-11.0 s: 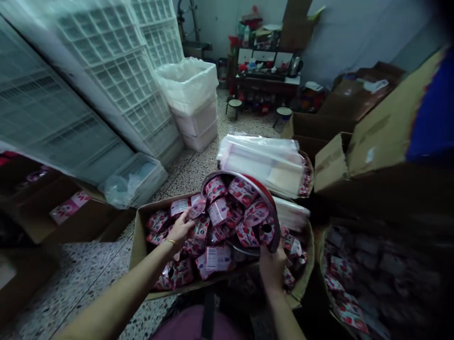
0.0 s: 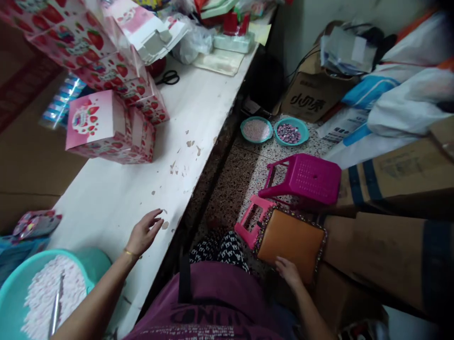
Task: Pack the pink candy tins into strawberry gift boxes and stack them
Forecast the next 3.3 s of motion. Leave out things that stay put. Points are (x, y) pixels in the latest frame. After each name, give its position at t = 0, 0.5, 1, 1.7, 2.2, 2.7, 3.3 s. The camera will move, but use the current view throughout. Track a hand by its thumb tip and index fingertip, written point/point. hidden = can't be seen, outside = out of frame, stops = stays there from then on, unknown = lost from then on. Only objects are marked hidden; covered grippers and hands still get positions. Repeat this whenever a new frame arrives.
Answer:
magenta plastic stool: (305, 181) (305, 181) (316, 168) (229, 167) (223, 171) hidden hidden
left hand: (164, 220)/(164, 211) (216, 151)/(217, 140) (216, 152)/(217, 137) (214, 151)/(216, 137) (214, 151)/(216, 137) (218, 150)/(217, 140) outside
right hand: (277, 259)/(275, 257) (317, 196)/(305, 196) (318, 168)/(314, 166) (238, 163)/(243, 163) (227, 165)/(230, 164) unknown

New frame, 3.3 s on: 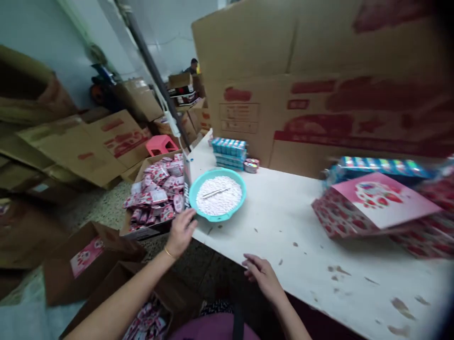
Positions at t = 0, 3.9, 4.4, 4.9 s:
cardboard box of pink candy tins: (156, 195) (117, 324) (183, 332) (180, 320)
right hand: (250, 261)/(247, 255) (177, 284)/(172, 284) (208, 290)/(205, 294) (206, 284)/(199, 281)

